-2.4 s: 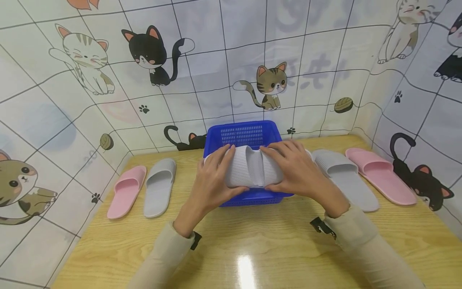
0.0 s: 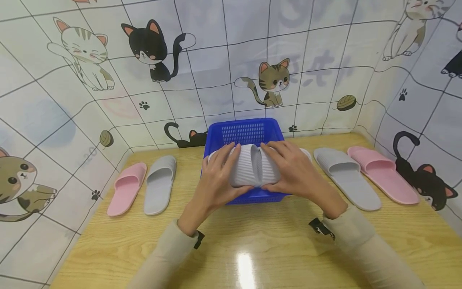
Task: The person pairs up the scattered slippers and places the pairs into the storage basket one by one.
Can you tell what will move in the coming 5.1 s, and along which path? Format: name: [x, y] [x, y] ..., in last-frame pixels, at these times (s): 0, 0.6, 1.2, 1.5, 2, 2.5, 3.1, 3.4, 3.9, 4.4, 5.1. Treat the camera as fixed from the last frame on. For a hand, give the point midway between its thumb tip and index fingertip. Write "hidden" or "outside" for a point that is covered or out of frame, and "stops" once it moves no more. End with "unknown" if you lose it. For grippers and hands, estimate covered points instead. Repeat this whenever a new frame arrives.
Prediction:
pale lavender ribbed slipper: [250, 165] [249, 166] [249, 165] [249, 165] [250, 163] [254, 157] [264, 141] [265, 140] [264, 141] [260, 139] [250, 140]
pale lavender ribbed slipper: [266, 166] [266, 166] [268, 166] [268, 166] [268, 164] [272, 159] [282, 149] [282, 149] [281, 150] [278, 150] [263, 155]
left hand: [249, 168] [250, 169] [249, 168] [249, 168] [250, 168] [237, 155] [213, 153] [217, 158] stops
right hand: [265, 167] [266, 166] [268, 167] [271, 166] [271, 165] [276, 159] [284, 148] [284, 147] [280, 149] [277, 147] [257, 143]

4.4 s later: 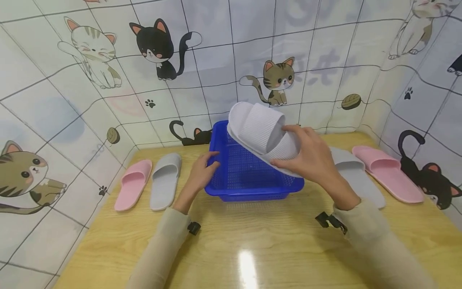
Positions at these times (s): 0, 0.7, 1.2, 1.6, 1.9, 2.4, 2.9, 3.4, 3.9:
pale lavender ribbed slipper: [265, 136] [255, 138] [249, 149] [244, 153] [242, 154] [239, 158] stops
pale lavender ribbed slipper: [283, 148] [268, 153] [258, 163] [248, 165] [244, 166] [239, 168] stops
right hand: [281, 145] [261, 141] [255, 150] [249, 150] [246, 151] [244, 155] [243, 164] [244, 162] [242, 159]

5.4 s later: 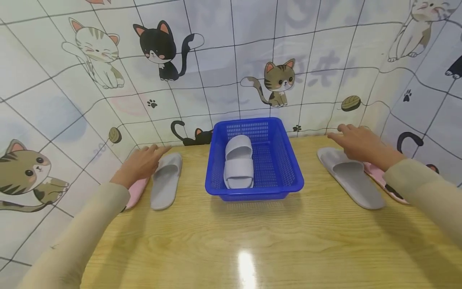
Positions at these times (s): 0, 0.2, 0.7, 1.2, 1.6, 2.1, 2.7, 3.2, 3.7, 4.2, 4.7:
gray slipper: [166, 181] [166, 181] [166, 181] [167, 181] [170, 183] [170, 181] [172, 180] [175, 171] [174, 149] [190, 142] [202, 142]
gray slipper: [351, 177] [351, 177] [351, 177] [349, 178] [348, 180] [347, 180] [345, 181] [337, 166] [338, 151] [317, 145] [304, 144]
left hand: [167, 153] [165, 153] [170, 160] [171, 165] [175, 165] [171, 167] [172, 174] [172, 161] [170, 146] [186, 145] [196, 146]
right hand: [339, 141] [345, 142] [337, 151] unknown

